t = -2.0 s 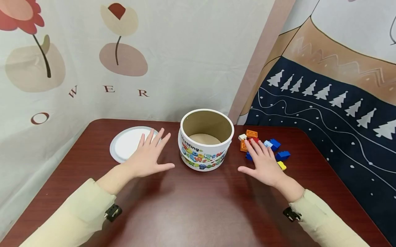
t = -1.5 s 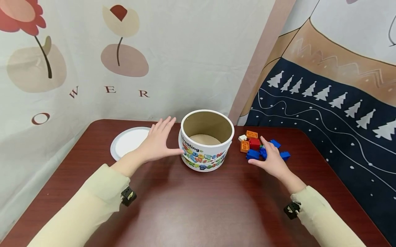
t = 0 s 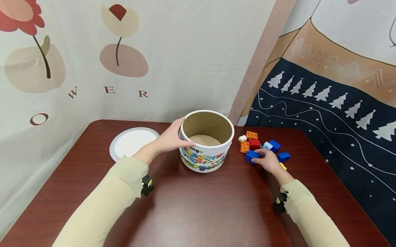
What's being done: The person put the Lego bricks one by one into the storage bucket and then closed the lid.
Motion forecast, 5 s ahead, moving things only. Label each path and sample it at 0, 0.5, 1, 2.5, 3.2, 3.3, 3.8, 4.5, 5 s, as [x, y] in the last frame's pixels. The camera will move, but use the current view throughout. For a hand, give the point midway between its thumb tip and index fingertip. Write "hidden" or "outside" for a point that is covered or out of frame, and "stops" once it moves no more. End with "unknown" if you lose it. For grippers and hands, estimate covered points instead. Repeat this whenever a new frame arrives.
blue Lego brick: [252, 156] [253, 153] [257, 145] [224, 121] [209, 133] [207, 134] [198, 142] stops
right hand: [248, 156] [249, 151] [253, 142] [220, 119] [223, 118] [228, 118] [263, 131] [284, 150] [278, 156]

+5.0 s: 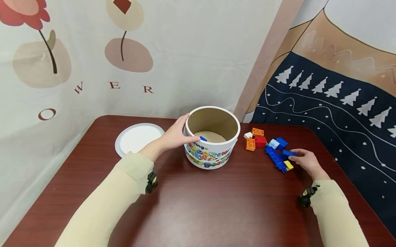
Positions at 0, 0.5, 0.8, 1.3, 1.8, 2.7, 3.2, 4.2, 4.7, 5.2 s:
blue rectangular Lego brick: [288, 155] [290, 154] [292, 149] [290, 137] [273, 126] [225, 119] [212, 138] stops
right hand: [285, 154] [287, 153] [290, 148] [287, 136] [270, 123] [224, 116] [222, 115] [286, 147] [285, 164] [284, 165]

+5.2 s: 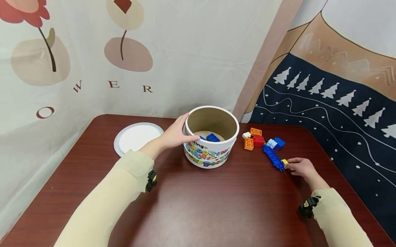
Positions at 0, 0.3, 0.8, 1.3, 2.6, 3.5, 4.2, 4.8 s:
small yellow Lego brick: [285, 163] [286, 162] [293, 157] [292, 145] [237, 113] hidden [207, 139] [207, 139]
right hand: [282, 165] [284, 164] [290, 157] [289, 145] [234, 113] [229, 110] [275, 135] [278, 153]

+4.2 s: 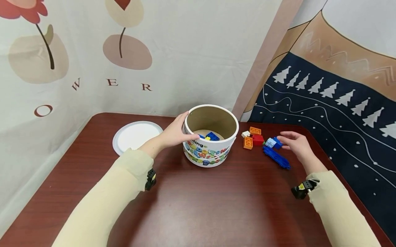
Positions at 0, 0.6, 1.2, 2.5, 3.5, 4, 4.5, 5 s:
long blue Lego piece: [277, 157] [276, 157] [274, 156] [265, 126] [224, 114] [209, 136] hidden hidden
right hand: [274, 134] [278, 152] [274, 160] [265, 130] [224, 117] [218, 114] [248, 109] [276, 124]

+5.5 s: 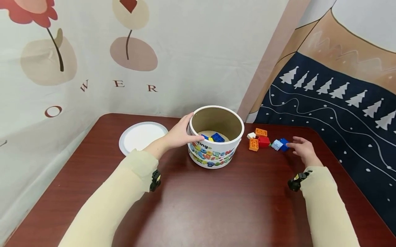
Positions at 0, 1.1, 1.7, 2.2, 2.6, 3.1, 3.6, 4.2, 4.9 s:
tall blue Lego brick: [284, 145] [288, 145] [290, 138] [278, 126] [261, 118] [241, 114] [227, 119] [217, 138] [217, 138]
right hand: [286, 140] [288, 143] [288, 135] [276, 123] [260, 115] [240, 111] [228, 112] [261, 115] [277, 142]

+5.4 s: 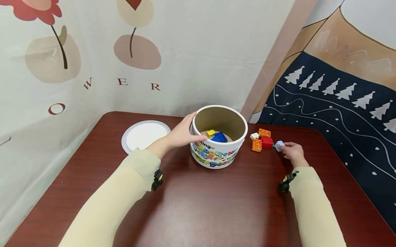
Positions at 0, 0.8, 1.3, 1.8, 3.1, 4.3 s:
light blue Lego brick: [280, 145] [284, 136] [280, 128] [266, 119] hidden hidden
right hand: [277, 145] [281, 134] [276, 124] [262, 117] [240, 110] [252, 143]

